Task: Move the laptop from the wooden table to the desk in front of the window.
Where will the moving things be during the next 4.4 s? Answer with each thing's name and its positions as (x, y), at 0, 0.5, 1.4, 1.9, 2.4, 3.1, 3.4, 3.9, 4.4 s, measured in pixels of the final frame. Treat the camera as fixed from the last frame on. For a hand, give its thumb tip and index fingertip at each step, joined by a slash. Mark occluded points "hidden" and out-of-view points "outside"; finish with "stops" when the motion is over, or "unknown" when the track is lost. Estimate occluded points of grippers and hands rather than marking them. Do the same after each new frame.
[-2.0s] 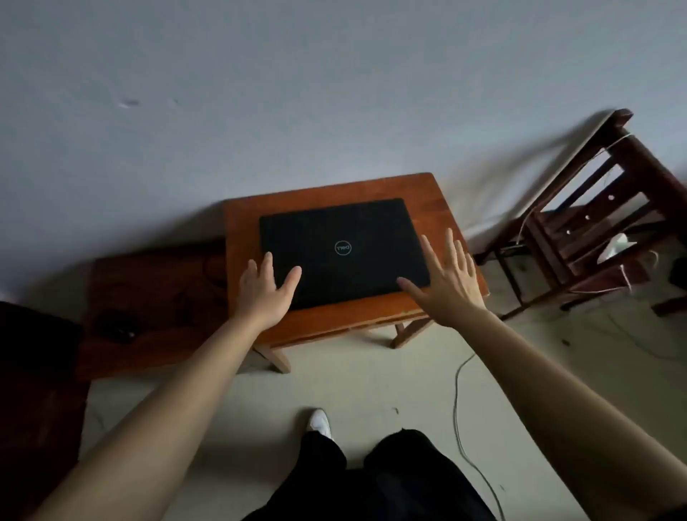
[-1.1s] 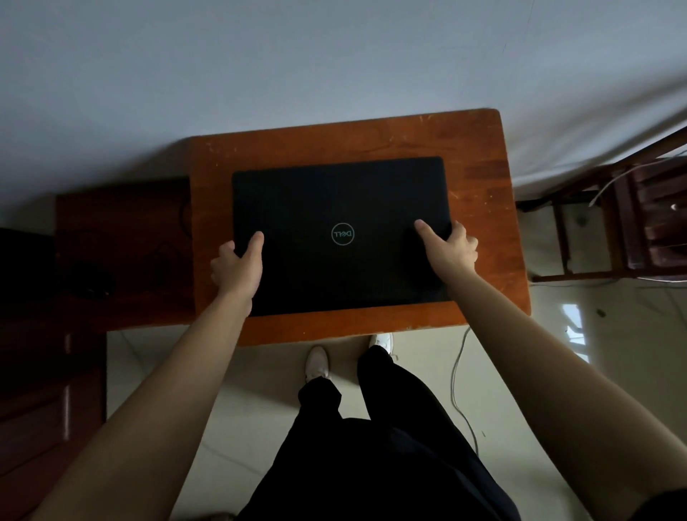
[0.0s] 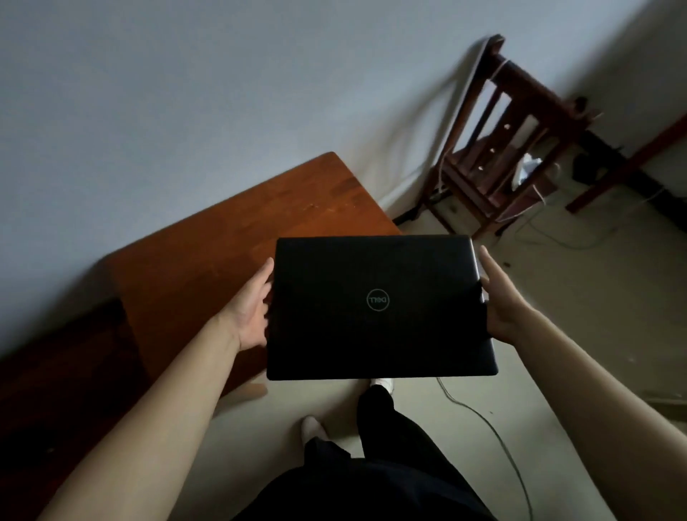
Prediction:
black Dell laptop: (378, 304) (572, 321) outside outside outside outside outside outside outside
left hand: (277, 255)/(284, 283) (508, 225)/(475, 244) outside outside outside outside outside outside outside
right hand: (478, 246)/(451, 274) outside/(680, 347) outside outside outside outside outside outside outside

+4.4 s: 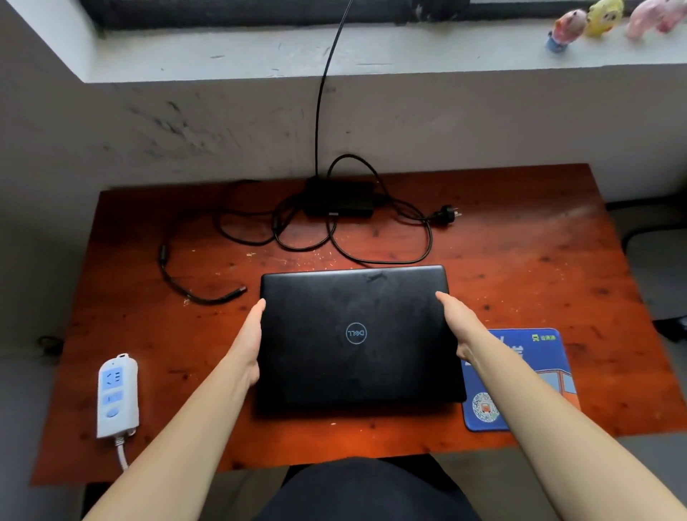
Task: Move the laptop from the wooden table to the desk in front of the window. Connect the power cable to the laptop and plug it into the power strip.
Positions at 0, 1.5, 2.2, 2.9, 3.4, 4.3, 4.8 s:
black charger cable with barrel connector: (230, 297) (230, 297) (234, 294) (250, 291) (257, 291) (257, 292) (209, 285)
left hand: (270, 300)/(290, 313) (227, 347)/(208, 314) (230, 298)/(233, 291) (238, 292)/(244, 284) (239, 291)/(251, 283) (246, 287)/(256, 282) (262, 276)/(267, 265)
right hand: (437, 290)/(437, 300) (315, 330)/(334, 283) (286, 327)/(299, 290) (287, 326)/(298, 289) (288, 325)/(299, 289) (286, 325)/(297, 289) (316, 311)/(327, 290)

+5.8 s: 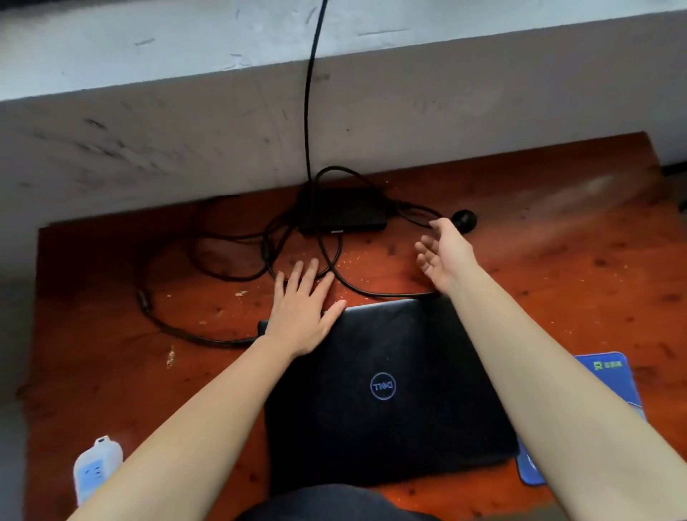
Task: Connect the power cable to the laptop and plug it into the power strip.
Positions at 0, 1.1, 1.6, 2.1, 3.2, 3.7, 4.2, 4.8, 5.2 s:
black power cord with three-pin plug: (462, 221) (120, 489) (132, 472) outside (134, 495) (131, 484) (143, 469) (123, 490) (100, 510)
white and blue power strip: (96, 471) (109, 482) (120, 458) (96, 469) (118, 475) (124, 462) (125, 467) (109, 494) (94, 510)
left hand: (339, 300)/(327, 270) (135, 495)/(86, 491) (142, 480)/(86, 449) (123, 484)/(56, 456) (152, 503)/(97, 490) (146, 500)/(109, 478) (141, 488)/(110, 450) (66, 474)/(132, 439) (54, 487)/(119, 457)
right hand: (431, 224)/(427, 227) (175, 498)/(150, 496) (151, 475)/(148, 484) outside/(16, 479) (150, 502)/(163, 473) (143, 487)/(159, 462) (153, 471)/(168, 444) (135, 491)/(170, 479) (110, 510)/(152, 484)

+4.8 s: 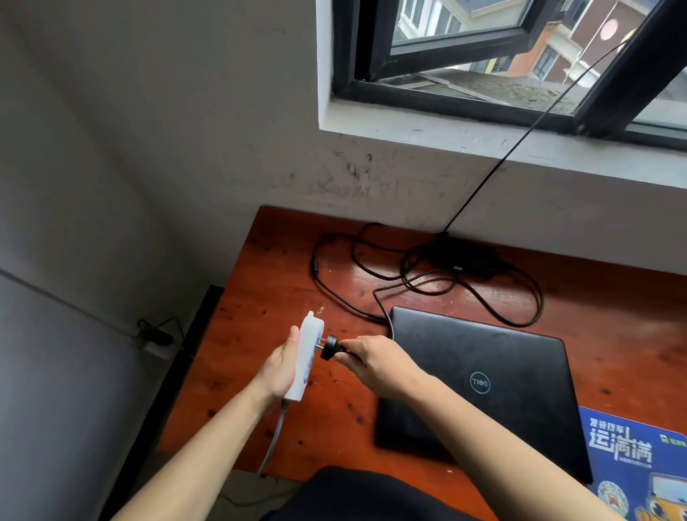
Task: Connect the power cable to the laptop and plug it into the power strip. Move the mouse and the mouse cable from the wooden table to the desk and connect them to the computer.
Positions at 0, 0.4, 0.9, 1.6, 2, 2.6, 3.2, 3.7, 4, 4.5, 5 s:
black power cord with three-pin plug: (331, 348) (328, 346) (355, 342) (368, 341) (358, 336) (333, 335) (315, 332) (312, 355) (312, 355) (312, 355) hidden
white and blue power strip: (305, 357) (309, 354) (330, 356) (347, 364) (338, 353) (318, 348) (300, 329) (299, 370) (299, 370) (299, 370) hidden
left hand: (297, 327)/(310, 338) (302, 324)/(311, 339) (319, 322)/(325, 347) (334, 331)/(339, 354) (328, 322)/(330, 348) (305, 324)/(305, 338) (300, 329)/(292, 336) (288, 314)/(265, 303) (240, 382)/(186, 363) unknown
right hand: (337, 352)/(350, 359) (334, 348)/(348, 351) (359, 344)/(374, 354) (371, 343)/(379, 350) (362, 339)/(363, 346) (341, 343)/(336, 328) (363, 374)/(364, 343) (364, 333)/(363, 304) (338, 336)/(330, 289) outside unknown

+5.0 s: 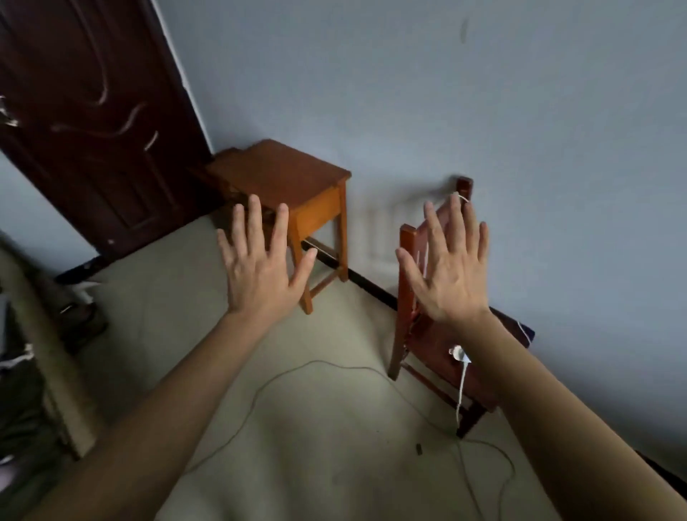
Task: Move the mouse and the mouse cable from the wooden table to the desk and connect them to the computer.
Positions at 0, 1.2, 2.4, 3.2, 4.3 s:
black wired mouse: hidden (208, 164) (208, 164) (208, 164) (191, 125)
thin black mouse cable: hidden hidden (232, 156) (232, 156) (214, 135)
left hand: (308, 250)/(280, 210) (131, 147)/(106, 130) (158, 86)/(153, 75) (201, 153)/(202, 151) (190, 125)/(191, 116)
right hand: (404, 249)/(432, 205) (170, 138)/(173, 115) (188, 85)/(197, 74) (219, 155)/(236, 153) (215, 132)/(220, 131)

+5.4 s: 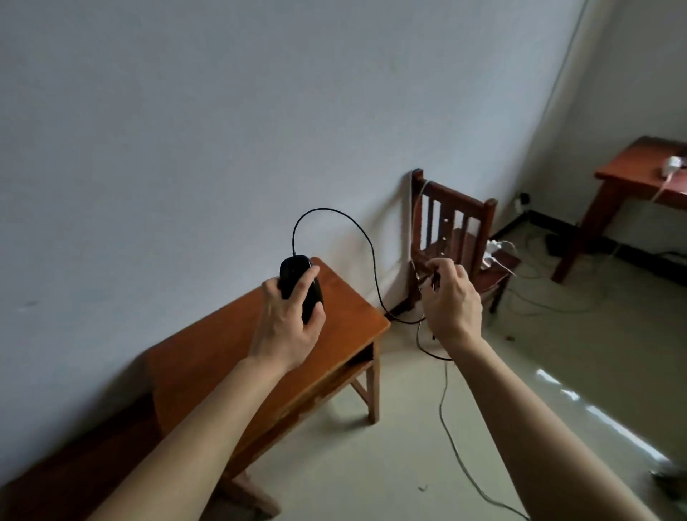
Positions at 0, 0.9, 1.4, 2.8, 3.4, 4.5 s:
black wired mouse: (299, 287) outside outside outside outside outside
thin black mouse cable: (426, 295) outside outside outside outside outside
left hand: (324, 303)/(318, 264) outside outside outside outside outside
right hand: (429, 284)/(429, 268) outside outside outside outside outside

